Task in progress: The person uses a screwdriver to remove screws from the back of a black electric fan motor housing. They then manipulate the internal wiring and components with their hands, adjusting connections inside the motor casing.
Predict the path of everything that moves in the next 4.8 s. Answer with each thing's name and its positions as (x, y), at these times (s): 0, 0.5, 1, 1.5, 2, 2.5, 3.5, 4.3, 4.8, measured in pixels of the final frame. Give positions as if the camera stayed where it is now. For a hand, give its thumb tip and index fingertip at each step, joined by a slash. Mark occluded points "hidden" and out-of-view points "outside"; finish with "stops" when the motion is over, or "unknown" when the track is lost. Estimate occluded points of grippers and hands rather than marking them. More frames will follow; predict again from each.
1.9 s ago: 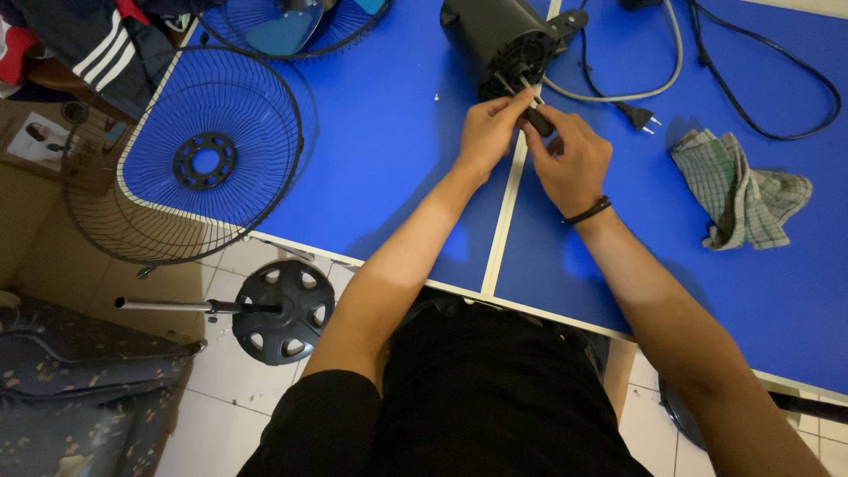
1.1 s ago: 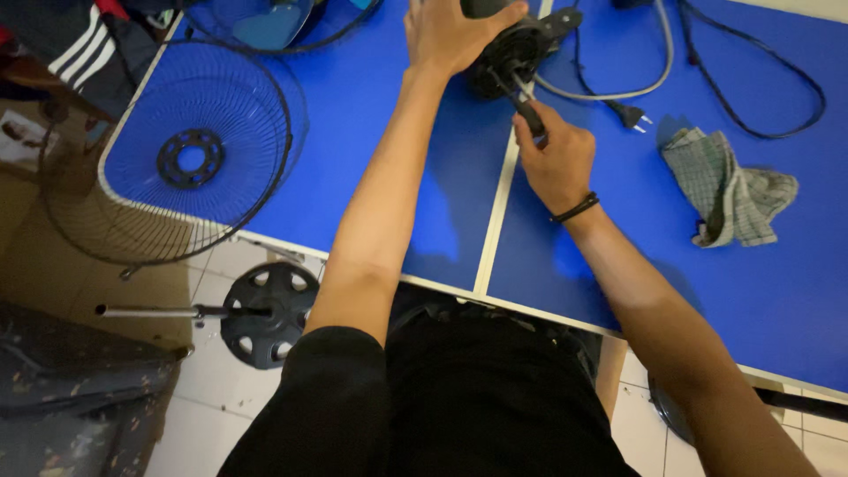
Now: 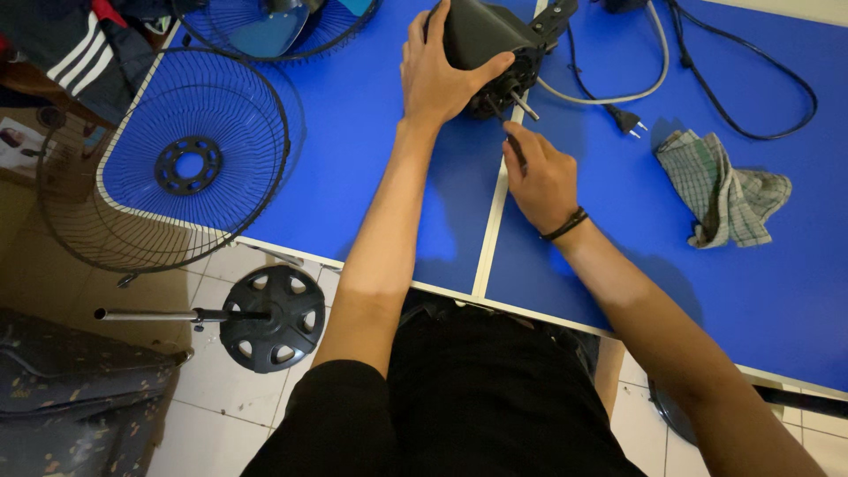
black fan motor housing: (488, 48) (487, 43) (487, 46) (489, 48) (488, 50) (487, 50) (493, 69) (492, 60) (487, 57)
black-handled screwdriver: (510, 138) (522, 124) (524, 123) (517, 130) (517, 126) (516, 121) (521, 137) (520, 130) (514, 122)
left hand: (505, 63)/outside (500, 65)/(440, 7) (501, 66)/(442, 8) (501, 68)/(445, 7) (502, 70)/(445, 9) (500, 75)/(446, 7) (509, 89)/(460, 20) (509, 73)/(451, 23) (506, 110)/(495, 136)
right hand: (506, 144)/(511, 125) (524, 128)/(530, 113) (524, 129)/(529, 111) (512, 130)/(516, 118) (509, 129)/(512, 113) (513, 133)/(504, 123) (516, 133)/(520, 117) (522, 133)/(525, 116) (520, 137)/(517, 117)

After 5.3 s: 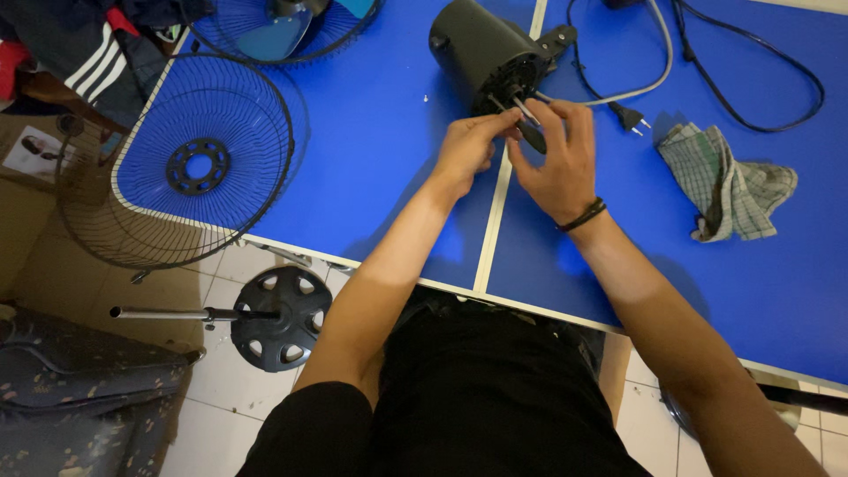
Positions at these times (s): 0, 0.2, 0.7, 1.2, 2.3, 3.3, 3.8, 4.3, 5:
black-handled screwdriver: (523, 129) (524, 129) (522, 131) (526, 133) (522, 135) (518, 142) stops
left hand: (510, 113)/(520, 126) (508, 116)/(522, 126) (510, 110)/(519, 131) (508, 115)/(520, 130) (508, 116)/(515, 130) (487, 106)/(505, 114) (472, 103)/(481, 103) stops
right hand: (517, 136)/(530, 104) (516, 137)/(534, 111) (518, 141)/(524, 121) (521, 139)/(531, 119) (515, 140)/(527, 118) (513, 144)/(520, 125) (512, 143)/(523, 131) (511, 143)/(518, 134) (510, 143)/(517, 135)

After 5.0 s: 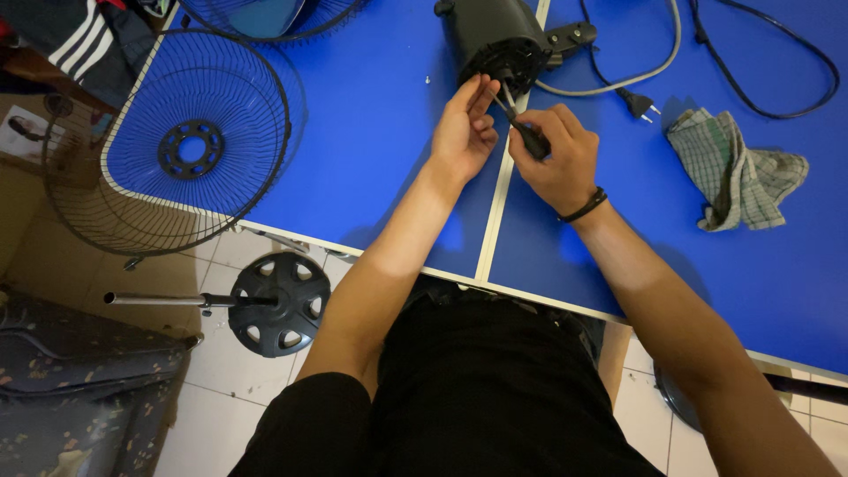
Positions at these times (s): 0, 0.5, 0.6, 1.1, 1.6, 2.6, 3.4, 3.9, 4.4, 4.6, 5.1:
black-handled screwdriver: (522, 130) (521, 131) (520, 129) (522, 130) (519, 134) (511, 142) (510, 142) (512, 139) (538, 107) (559, 88) (561, 90)
small metal screw: hidden hidden hidden (484, 80) (473, 98) (423, 87) (427, 84) (430, 82) (430, 82) (430, 82) hidden
left hand: (477, 78)/(485, 81) (475, 78)/(485, 82) (475, 78)/(484, 82) (477, 80)/(485, 82) (463, 87)/(471, 100) (416, 86)/(415, 84) (430, 85)/(424, 87) (425, 87)/(417, 90) (443, 88)/(427, 99) (470, 104)/(444, 62) (541, 99)/(511, 13)
right hand: (514, 128)/(522, 119) (514, 128)/(521, 120) (514, 128)/(521, 120) (515, 128)/(522, 119) (514, 133)/(519, 126) (504, 141)/(509, 134) (502, 142)/(507, 134) (503, 140)/(511, 129) (538, 116)/(547, 105) (559, 100)/(572, 87) (558, 99)/(565, 85)

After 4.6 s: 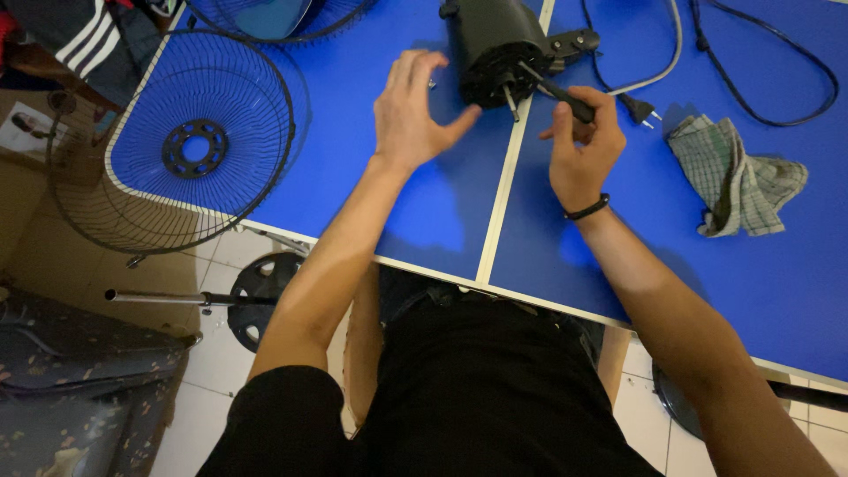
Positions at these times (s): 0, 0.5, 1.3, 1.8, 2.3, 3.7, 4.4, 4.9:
black-handled screwdriver: (559, 93) (561, 95) (549, 99) (548, 102) (543, 105) (532, 105) (535, 99) (536, 99)
left hand: (471, 107)/(445, 66) (541, 103)/(512, 18) (535, 100)/(486, 24) (535, 101)/(486, 23) (520, 98)/(495, 23) (508, 91)/(493, 25) stops
right hand: (559, 104)/(571, 91) (558, 104)/(565, 89) (546, 106)/(554, 88) (542, 106)/(552, 89) (545, 102)/(539, 102) (523, 104)/(527, 107) (533, 101)/(536, 82) (550, 91)/(522, 110)

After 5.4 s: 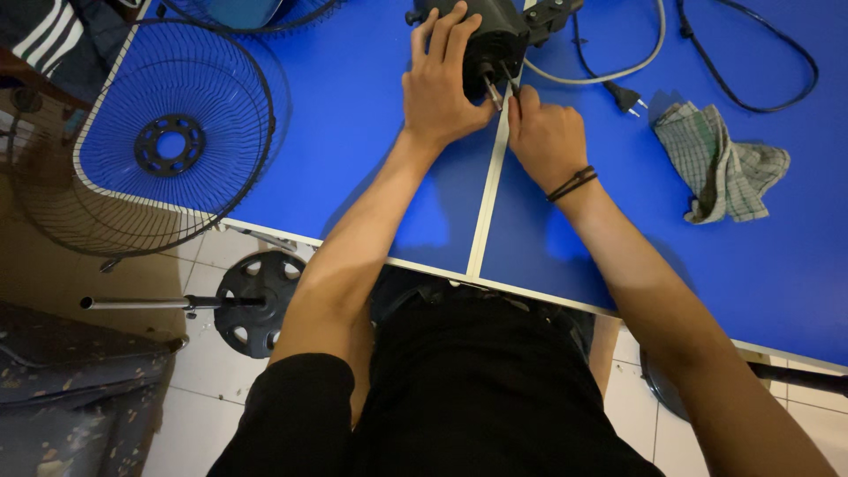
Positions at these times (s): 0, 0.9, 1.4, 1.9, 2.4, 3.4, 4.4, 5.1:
black fan motor housing: (480, 36) (482, 36) (488, 34) (488, 34) (490, 34) (489, 31) (517, 33) (501, 51)
black-handled screwdriver: (515, 91) (534, 96) (520, 118) (515, 118) (506, 120) (499, 119) (590, 72) (584, 5)
left hand: (490, 86)/(476, 18) (494, 91)/(481, 17) (480, 103)/(481, 14) (480, 103)/(478, 15) (467, 101)/(480, 15) (467, 93)/(479, 15) outside (525, 60)/outside
right hand: (510, 98)/(523, 103) (532, 93)/(529, 78) (512, 112)/(511, 108) (507, 110)/(507, 112) (498, 116)/(504, 112) (492, 122)/(490, 96) (593, 71)/(596, 60) outside

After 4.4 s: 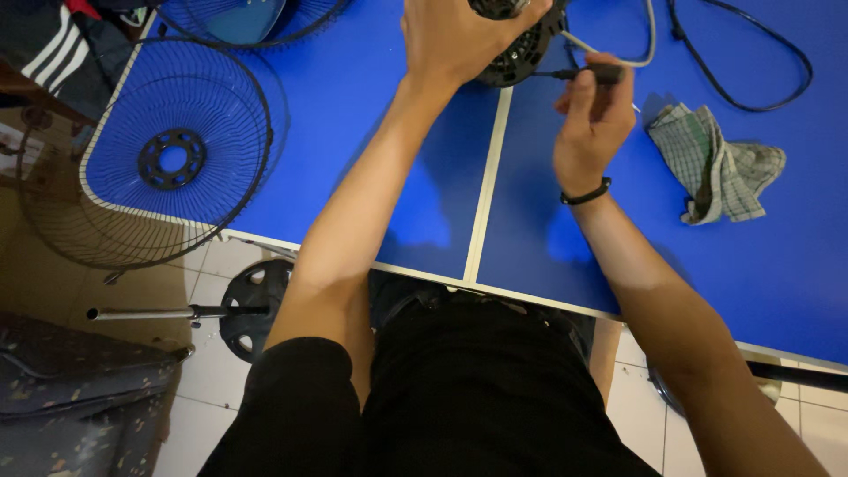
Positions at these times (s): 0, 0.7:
black fan motor housing: (509, 37) (493, 55)
black-handled screwdriver: (583, 74) (573, 8)
left hand: (545, 0)/outside (516, 64)/outside
right hand: (585, 73)/(588, 62) outside

